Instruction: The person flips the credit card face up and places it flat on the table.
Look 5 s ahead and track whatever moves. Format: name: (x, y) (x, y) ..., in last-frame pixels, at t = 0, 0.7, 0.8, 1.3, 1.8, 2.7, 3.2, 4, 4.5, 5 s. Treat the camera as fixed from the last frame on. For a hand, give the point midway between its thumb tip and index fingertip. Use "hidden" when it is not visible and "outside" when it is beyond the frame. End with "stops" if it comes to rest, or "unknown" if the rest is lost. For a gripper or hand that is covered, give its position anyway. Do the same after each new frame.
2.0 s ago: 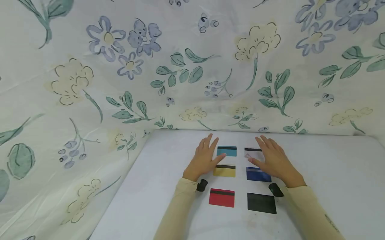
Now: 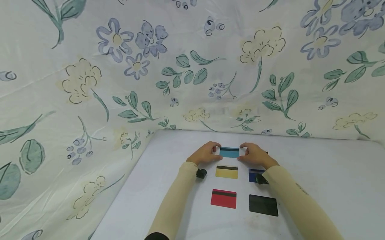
left hand: (211, 152) (211, 151) (211, 151) (211, 151) (211, 151) (211, 152) (212, 152) (220, 151) (223, 152) (225, 152)

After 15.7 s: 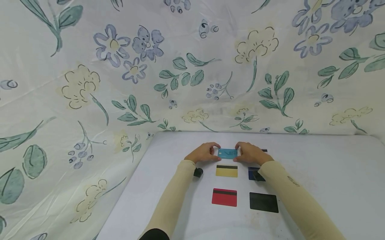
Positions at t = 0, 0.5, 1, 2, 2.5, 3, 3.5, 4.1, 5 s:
pale pink credit card: (265, 151) (265, 151) (265, 151) (265, 151) (265, 151) (254, 157) (254, 157) (254, 156) (256, 160)
left hand: (210, 153) (210, 150) (217, 145) (232, 151) (236, 153) stops
right hand: (224, 154) (229, 146) (243, 144) (255, 152) (255, 153) stops

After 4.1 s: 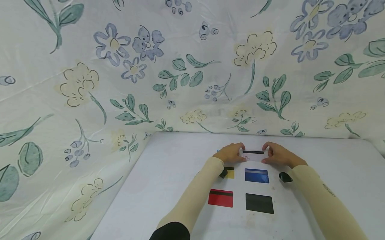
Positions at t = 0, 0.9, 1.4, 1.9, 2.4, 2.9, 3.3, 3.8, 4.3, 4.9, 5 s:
left hand: (235, 154) (235, 155) (237, 153) (241, 152) (243, 152) (246, 153) (247, 154) (247, 152) (247, 150) stops

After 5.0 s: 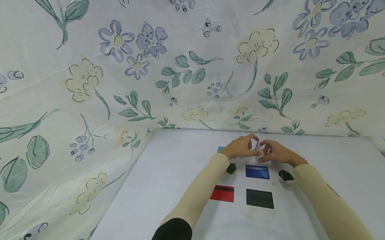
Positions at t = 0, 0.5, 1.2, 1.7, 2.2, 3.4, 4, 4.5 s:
left hand: (248, 146) (250, 146) (246, 145) (242, 145) (239, 146) (236, 151) stops

